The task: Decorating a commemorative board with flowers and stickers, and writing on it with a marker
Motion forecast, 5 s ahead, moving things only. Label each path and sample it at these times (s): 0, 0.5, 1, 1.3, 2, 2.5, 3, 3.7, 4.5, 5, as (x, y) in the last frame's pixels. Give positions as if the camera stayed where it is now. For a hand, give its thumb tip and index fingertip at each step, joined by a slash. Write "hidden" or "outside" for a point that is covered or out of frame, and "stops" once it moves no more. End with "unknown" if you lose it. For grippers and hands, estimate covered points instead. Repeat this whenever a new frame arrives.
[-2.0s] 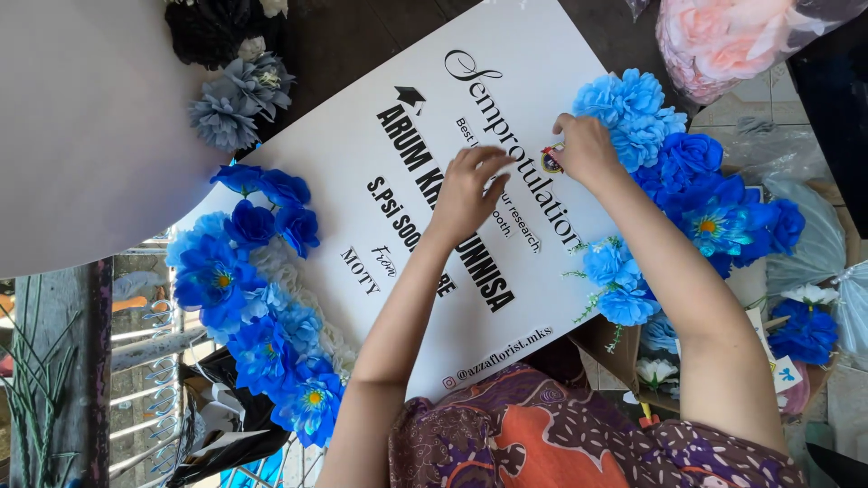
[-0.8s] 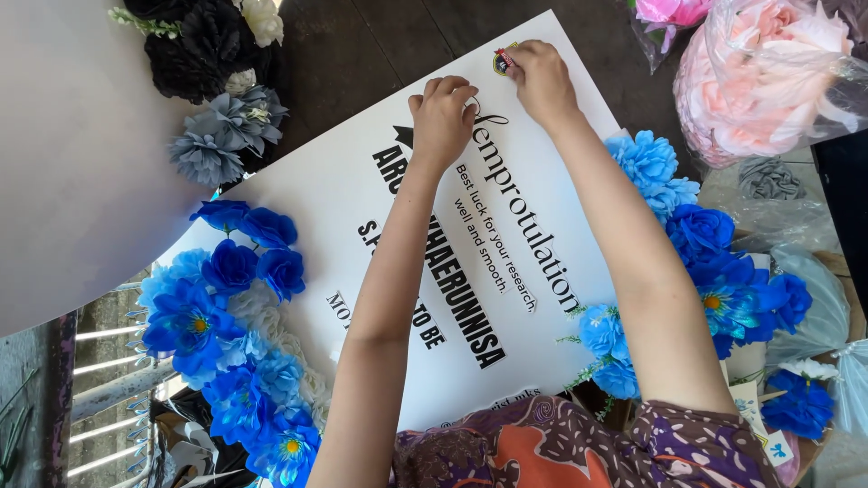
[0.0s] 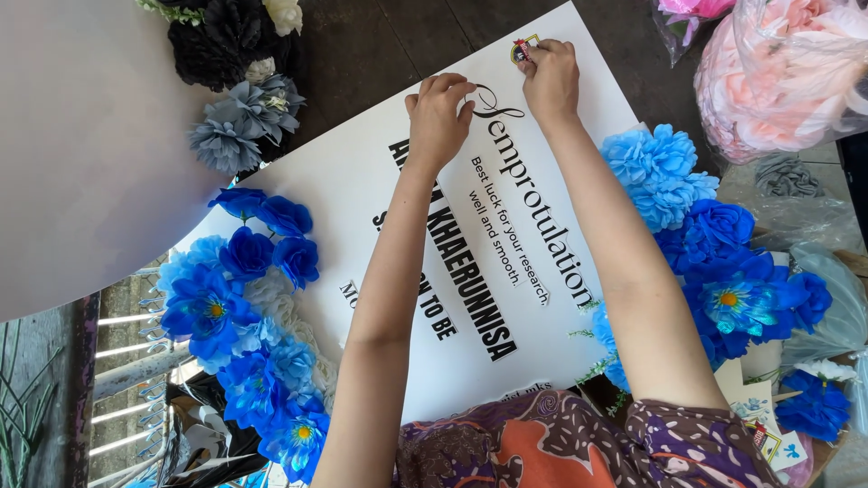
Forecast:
colorful crest logo sticker: (523, 50) (524, 59) (505, 123) (505, 108) (506, 82) (508, 82) (517, 89) (578, 132) (583, 135) (568, 131)
left hand: (468, 105)/(472, 92) (436, 137)/(437, 121) (378, 273)/(371, 257) (412, 321)/(408, 305) (436, 302)/(438, 284) (435, 298)/(439, 282) (436, 300)/(438, 282) (444, 297)/(446, 279) (464, 301)/(467, 282) (465, 302)/(468, 283)
right hand: (530, 64)/(528, 51) (529, 71)/(528, 58) (543, 148)/(537, 140) (537, 135)/(538, 134) (511, 106)/(511, 87) (507, 111)/(495, 90) (521, 98)/(539, 82) (599, 134)/(588, 123) (605, 131)/(605, 121) (586, 133)/(593, 122)

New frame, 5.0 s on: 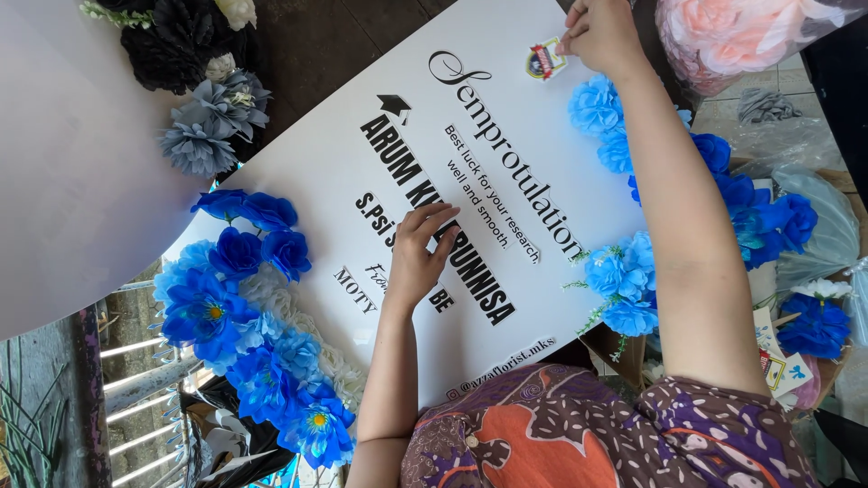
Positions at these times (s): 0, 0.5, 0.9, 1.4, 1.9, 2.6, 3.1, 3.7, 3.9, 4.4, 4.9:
colorful crest logo sticker: (545, 60) (546, 143) (542, 134) (547, 135) (554, 135) (549, 139) (549, 139) (549, 139) (549, 139) (549, 139) (546, 145)
left hand: (458, 232)/(459, 212) (473, 225)/(477, 204) (532, 172)/(543, 148) (537, 152)/(546, 146) (553, 145)/(553, 141) (425, 203)/(431, 195) (409, 305)/(406, 289) (441, 360)/(438, 338) (445, 366)/(441, 343) (447, 370)/(445, 346) (469, 330)/(468, 306)
right hand: (562, 46)/(568, 31) (574, 122)/(567, 102) (577, 130)/(572, 131) (579, 158)/(560, 155) (583, 164)/(566, 159) (578, 222)/(556, 211) (525, 325)/(511, 311) (519, 387)/(504, 371) (519, 393)/(505, 378) (515, 397)/(502, 378) (540, 210)/(538, 189)

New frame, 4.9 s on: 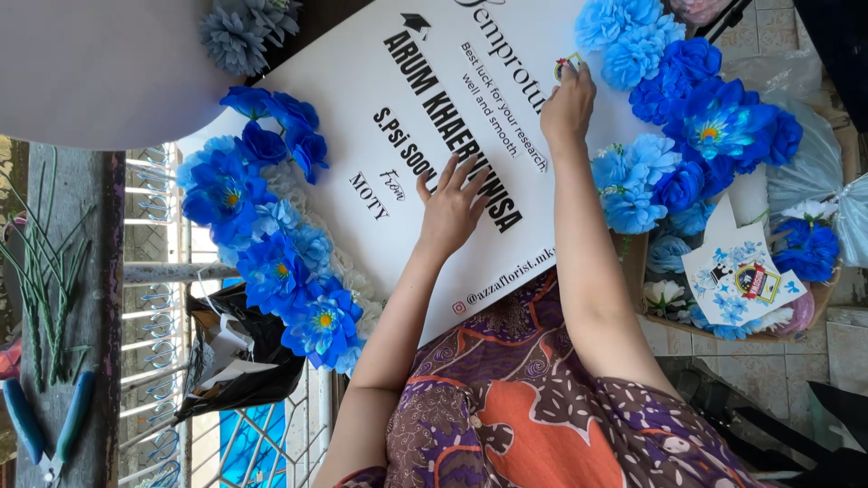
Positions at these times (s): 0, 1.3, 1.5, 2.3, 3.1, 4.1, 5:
black graduation cap sticker: (415, 23) (415, 23) (415, 23) (419, 29) (413, 154) (427, 185) (392, 220)
left hand: (484, 198)/(485, 171) (477, 105)/(459, 72) (475, 103)/(456, 69) (426, 25)/outside (424, 151)/(411, 144) (439, 200)/(428, 192) (403, 227)/(389, 227)
right hand: (562, 91)/(562, 69) (544, 72)/(551, 53) (537, 84)/(538, 66) (476, 150)/(468, 132) (495, 230)/(485, 218) (497, 239)/(488, 227) (506, 202)/(512, 180)

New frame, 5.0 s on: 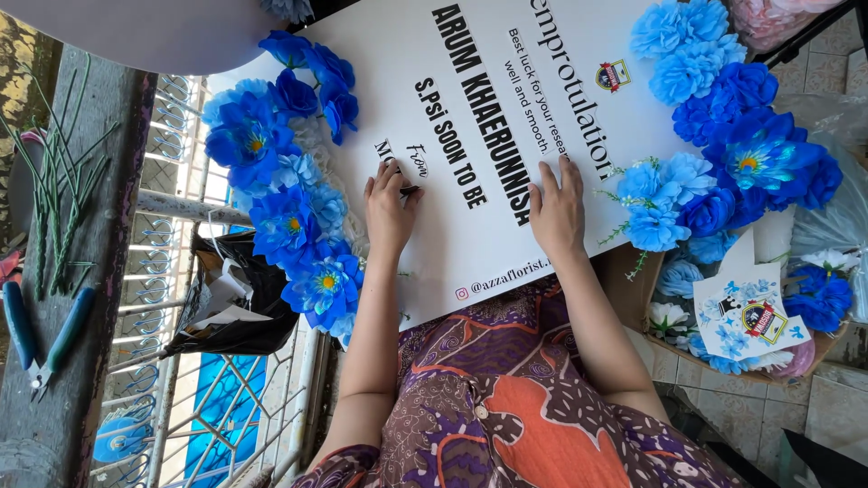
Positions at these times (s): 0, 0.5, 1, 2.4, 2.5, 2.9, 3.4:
right hand: (532, 186)/(543, 165) (514, 194)/(517, 174) (429, 160)/(418, 148) (422, 162)/(412, 155) (423, 160)/(412, 155) (426, 158)/(412, 153) (431, 155)/(416, 153)

